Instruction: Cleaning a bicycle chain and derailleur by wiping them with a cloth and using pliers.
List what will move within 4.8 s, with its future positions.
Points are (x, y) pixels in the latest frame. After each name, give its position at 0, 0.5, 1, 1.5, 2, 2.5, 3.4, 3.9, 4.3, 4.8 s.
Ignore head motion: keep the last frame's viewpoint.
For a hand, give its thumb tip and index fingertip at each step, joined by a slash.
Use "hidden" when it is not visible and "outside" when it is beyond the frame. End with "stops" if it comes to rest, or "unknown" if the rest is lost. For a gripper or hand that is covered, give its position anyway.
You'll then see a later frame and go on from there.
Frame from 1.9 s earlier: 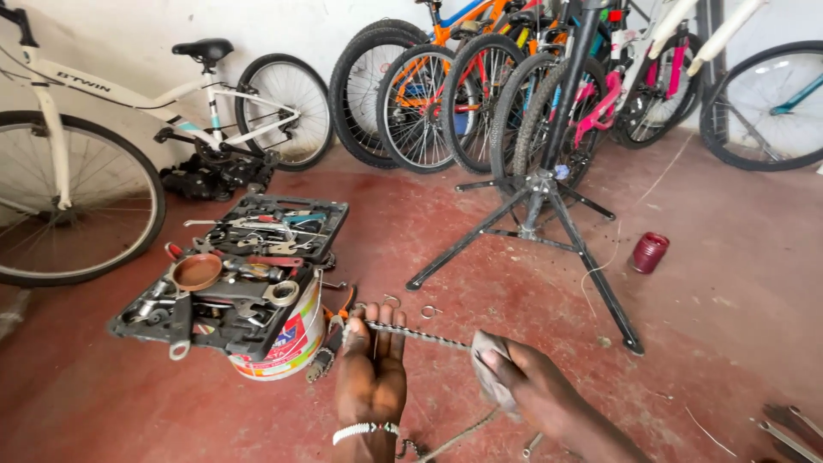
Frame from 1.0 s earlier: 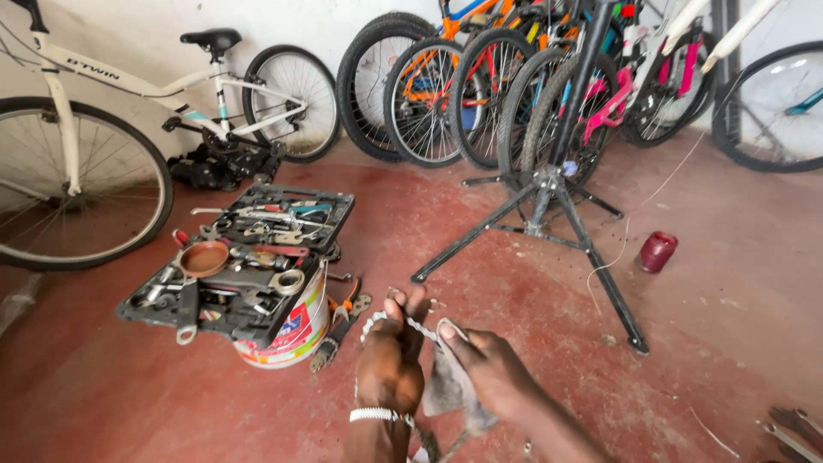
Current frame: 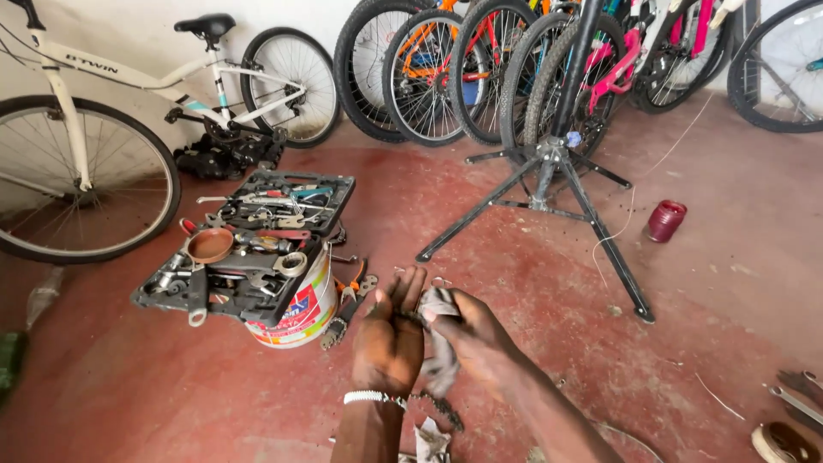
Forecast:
metal bicycle chain: (422, 316) (406, 315) (420, 316) (388, 295) (434, 296) (426, 289) (434, 286) (414, 291) (437, 289) (418, 286)
grey cleaning cloth: (438, 337) (443, 334) (453, 357) (434, 304) (458, 299) (449, 320) (449, 333) (473, 323) (473, 318) (456, 297)
left hand: (380, 291)/(396, 278) (384, 295)/(388, 272) (389, 295)/(391, 272) (390, 283)/(400, 261) (413, 286)/(435, 266) (404, 281)/(424, 260) (419, 278)/(448, 271) (340, 260)/(364, 246) (430, 298)/(438, 278) (432, 287)/(444, 271)
right hand: (433, 320)/(423, 307) (434, 329)/(433, 321) (473, 304)/(458, 316) (434, 325)/(427, 317) (463, 298)/(454, 307) (448, 281)/(431, 294) (444, 292)/(428, 296) (474, 288)/(463, 309) (496, 260)/(454, 280) (464, 287)/(454, 280)

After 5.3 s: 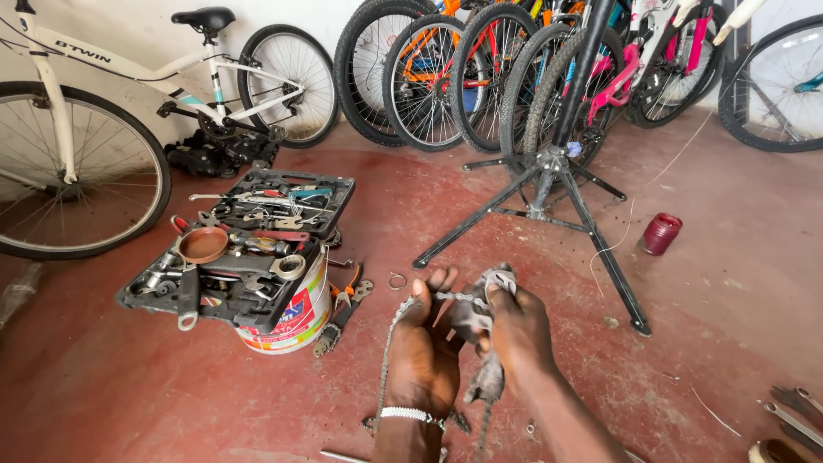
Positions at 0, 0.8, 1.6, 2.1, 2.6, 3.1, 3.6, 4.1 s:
metal bicycle chain: (445, 296) (435, 301) (442, 302) (411, 307) (415, 308) (383, 315) (349, 323) (415, 312)
grey cleaning cloth: (480, 322) (462, 322) (464, 327) (455, 310) (462, 325) (414, 335) (450, 320) (463, 331)
left hand: (415, 285)/(444, 275) (406, 293)/(428, 273) (426, 291)/(448, 272) (431, 290)/(453, 281) (437, 284)/(457, 281) (332, 288)/(351, 280) (386, 297)/(405, 299) (430, 306)/(441, 306)
right hand: (492, 292)/(478, 301) (463, 291)/(448, 305) (477, 274)/(431, 296) (459, 308)/(443, 309) (472, 303)/(459, 313) (417, 331)/(427, 353) (455, 302)/(440, 311) (462, 288)/(449, 299)

